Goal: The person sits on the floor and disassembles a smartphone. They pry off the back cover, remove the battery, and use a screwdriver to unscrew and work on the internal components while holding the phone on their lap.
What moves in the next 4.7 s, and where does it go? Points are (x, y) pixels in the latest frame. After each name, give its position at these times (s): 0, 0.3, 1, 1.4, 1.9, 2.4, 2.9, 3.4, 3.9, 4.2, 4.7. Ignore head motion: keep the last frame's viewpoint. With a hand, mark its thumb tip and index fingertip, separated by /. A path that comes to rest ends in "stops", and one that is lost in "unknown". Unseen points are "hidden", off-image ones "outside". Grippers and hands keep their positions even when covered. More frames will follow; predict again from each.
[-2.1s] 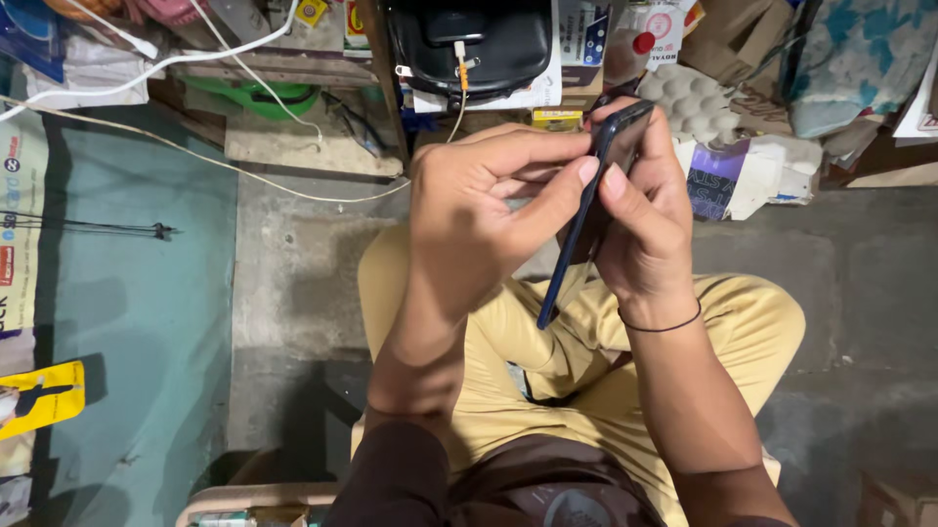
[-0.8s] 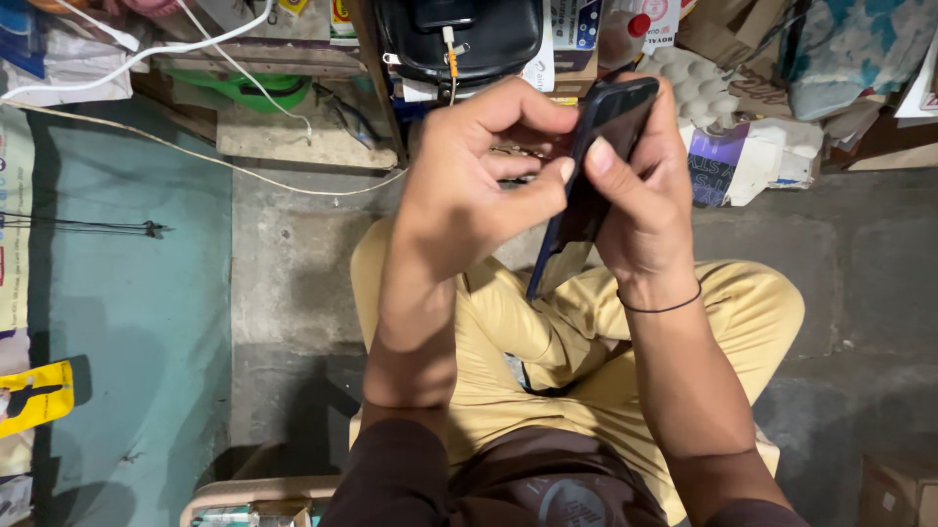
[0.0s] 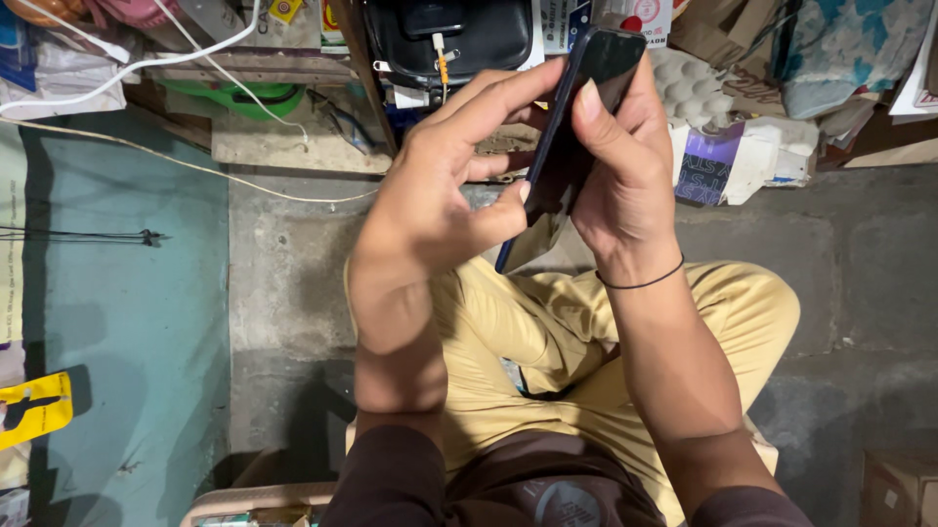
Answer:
smartphone body: (566, 149) (554, 139) (418, 222) (430, 253) (430, 265) (428, 262) (426, 267) (427, 265) (418, 255) (418, 250) (411, 247)
blue phone back cover: (544, 152) (529, 143) (421, 221) (434, 252) (440, 265) (438, 264) (432, 266) (430, 264) (421, 254) (421, 250) (414, 247)
left hand: (529, 193)/(556, 79) (490, 207)/(518, 73) (373, 205)/(453, 199) (417, 248)/(438, 184) (422, 308)/(454, 193) (429, 305)/(454, 199) (425, 291)/(450, 194) (421, 288)/(451, 200) (408, 290)/(441, 209) (407, 290)/(443, 201) (394, 290)/(437, 194)
right hand: (589, 95)/(590, 47) (592, 73)/(585, 42) (429, 318)/(447, 296) (441, 281)/(451, 265) (464, 289)/(457, 286) (455, 306)/(438, 300) (451, 268)/(425, 260) (453, 250)/(430, 239) (446, 231)/(420, 218) (442, 238)/(432, 213) (427, 254)/(429, 181)

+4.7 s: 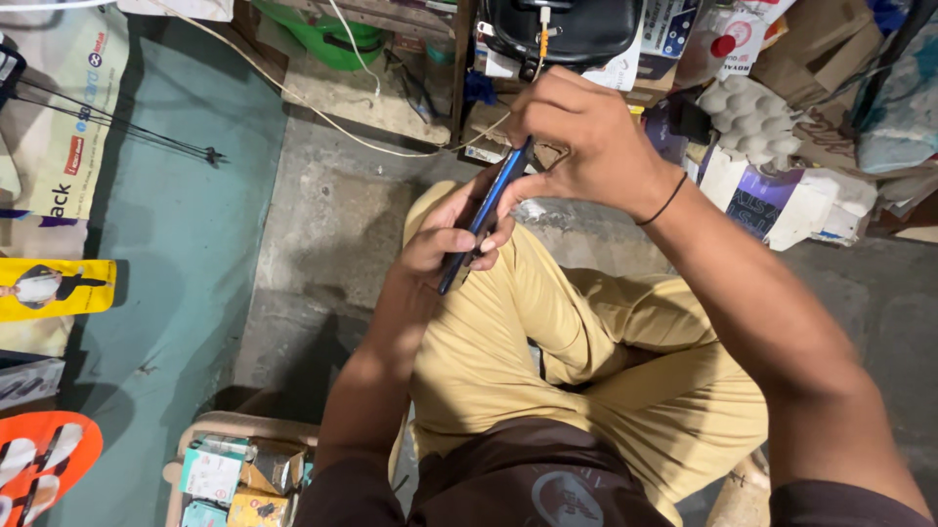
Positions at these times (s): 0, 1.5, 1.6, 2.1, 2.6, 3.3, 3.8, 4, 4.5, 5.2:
smartphone body: (488, 205) (471, 199) (469, 199) (469, 205) (468, 208) (471, 209) (478, 239) (479, 239) (477, 241) (471, 232)
blue phone back cover: (491, 205) (471, 199) (469, 199) (469, 205) (468, 208) (471, 209) (478, 239) (479, 239) (477, 241) (471, 232)
left hand: (464, 241)/(515, 166) (406, 151)/(509, 155) (406, 149)/(507, 155) (404, 159)/(505, 150) (400, 164)/(504, 153) (399, 174)/(471, 129) (402, 193)/(459, 128) (404, 200)/(458, 141) (403, 212)/(461, 160) (403, 192)/(449, 133)
right hand: (504, 212)/(525, 141) (440, 162)/(491, 107) (434, 160)/(491, 104) (430, 159)/(494, 114) (426, 162)/(491, 117) (421, 147)/(482, 136) (451, 185)/(472, 164) (454, 190)/(477, 169) (470, 209)/(492, 204) (502, 256)/(528, 251)

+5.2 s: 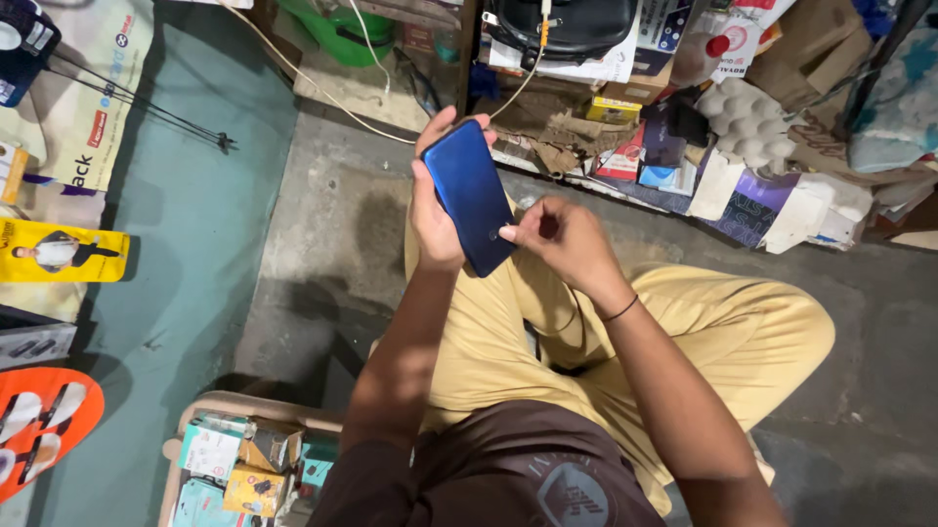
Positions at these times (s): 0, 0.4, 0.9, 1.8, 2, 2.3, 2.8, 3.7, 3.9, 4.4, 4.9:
smartphone body: (469, 198) (472, 208) (468, 214) (465, 214) (465, 214) (457, 193) (450, 188) (428, 177) (440, 183) (454, 186) (458, 185)
blue phone back cover: (469, 198) (472, 208) (468, 214) (465, 214) (465, 214) (457, 193) (451, 188) (469, 193) (457, 194) (428, 246) (429, 260)
left hand: (406, 153)/(451, 102) (409, 138)/(459, 97) (418, 137)/(452, 97) (413, 134)/(445, 99) (409, 136)/(442, 103) (387, 134)/(438, 92) (367, 152)/(415, 104) (360, 161)/(400, 105) (356, 156)/(397, 104) (357, 166)/(402, 111) (357, 170)/(405, 117)
right hand: (498, 225)/(523, 222) (415, 134)/(440, 126) (385, 118)/(423, 126) (381, 117)/(414, 115) (381, 118)/(416, 115) (435, 107)/(459, 100) (484, 242)/(512, 206) (474, 265)/(516, 223) (484, 254)/(509, 228) (482, 291)/(487, 280) (483, 305)/(494, 303)

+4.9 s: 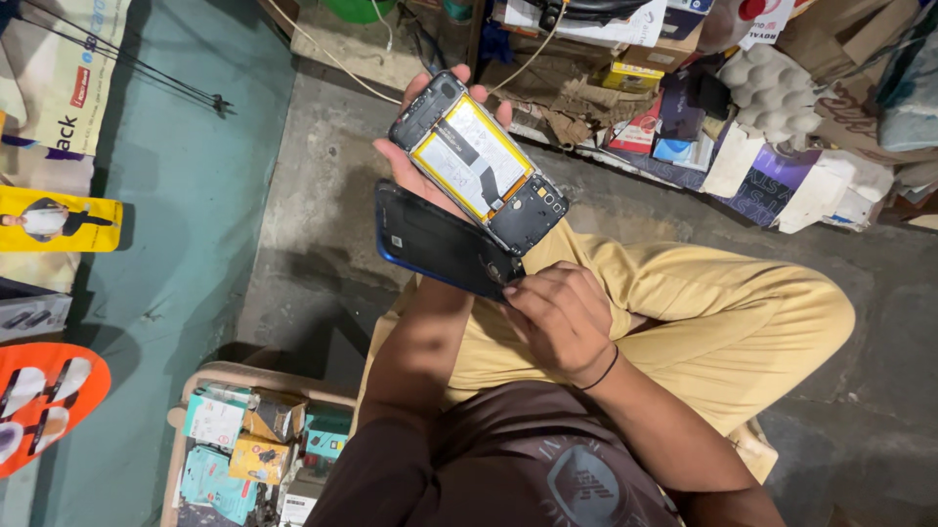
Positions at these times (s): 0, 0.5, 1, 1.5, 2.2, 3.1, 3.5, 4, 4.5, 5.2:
smartphone body: (478, 164) (483, 160) (491, 157) (495, 149) (493, 148) (490, 144) (487, 143) (457, 140) (437, 139) (441, 140)
blue phone back cover: (447, 244) (449, 258) (450, 273) (447, 292) (446, 305) (451, 309) (452, 306) (491, 298) (554, 266) (562, 286)
left hand: (370, 145)/(423, 87) (372, 150)/(425, 84) (372, 149)/(433, 77) (376, 138)/(438, 69) (375, 133)/(434, 66) (372, 130)/(428, 65) (368, 133)/(423, 65) (334, 149)/(378, 71) (313, 150)/(357, 73) (317, 145)/(364, 72)
right hand: (502, 292)/(516, 292) (509, 297)/(514, 302) (516, 309)/(523, 314) (519, 314)/(526, 323) (517, 323)/(525, 331) (522, 325)/(528, 332) (523, 322)/(531, 329) (561, 309)/(570, 317) (626, 270)/(634, 277) (627, 252)/(653, 263)

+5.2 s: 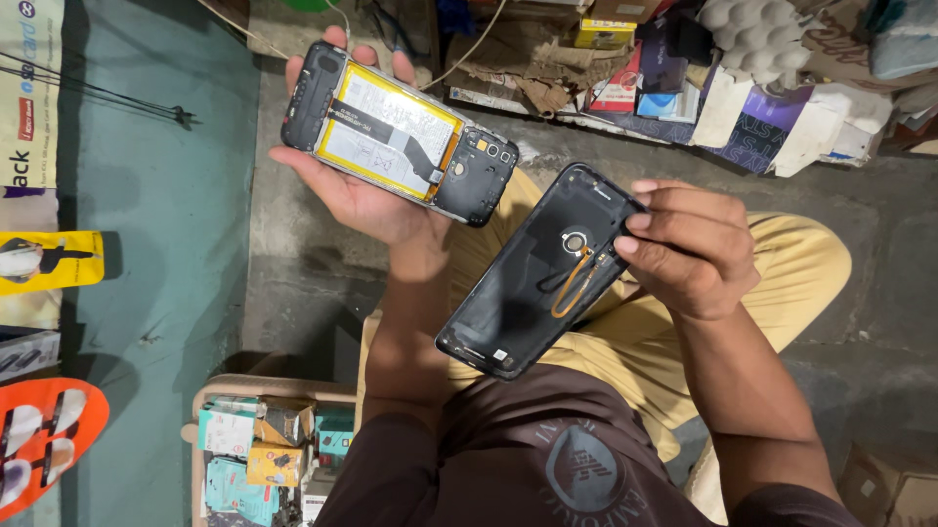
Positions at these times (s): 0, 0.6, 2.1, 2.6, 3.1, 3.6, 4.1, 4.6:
smartphone body: (399, 133) (400, 133) (411, 133) (416, 134) (415, 136) (446, 114) (433, 94) (426, 70)
left hand: (270, 156)/(304, 73) (271, 156)/(303, 70) (287, 151)/(316, 68) (299, 146)/(325, 59) (294, 142)/(325, 62) (320, 112)/(386, 11) (332, 89)/(398, 2) (326, 67)/outside

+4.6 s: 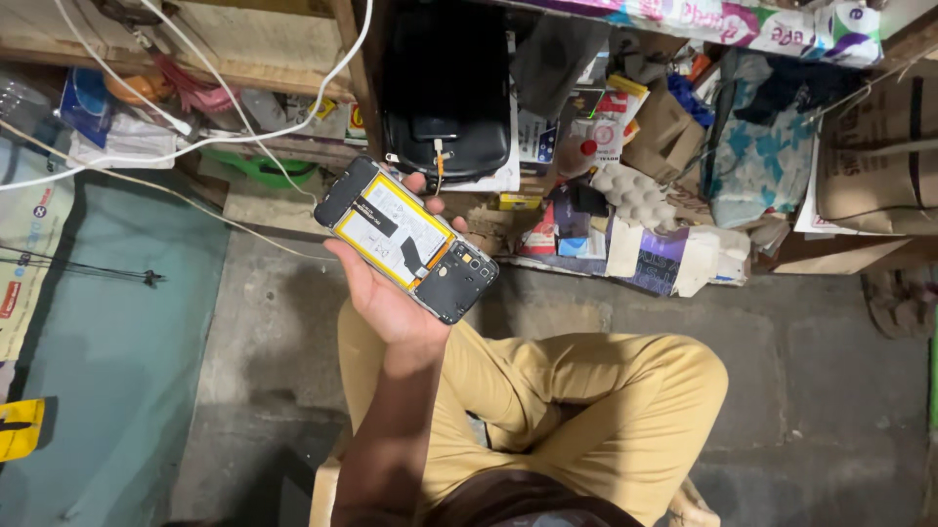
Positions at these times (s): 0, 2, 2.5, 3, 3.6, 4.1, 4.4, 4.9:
smartphone body: (406, 240) (422, 265) (398, 294) (393, 295) (375, 325) (389, 327) (375, 333) (378, 331)
small teal screwdriver: hidden hidden (523, 282) (503, 256) (452, 260) (367, 207) (416, 280) (368, 320)
left hand: (322, 242)/(377, 173) (335, 263)/(400, 202) (316, 285)/(384, 228) (320, 281)/(389, 237) (259, 312)/(323, 271) (323, 289)/(390, 256) (306, 303)/(353, 259) (310, 300)/(355, 261)

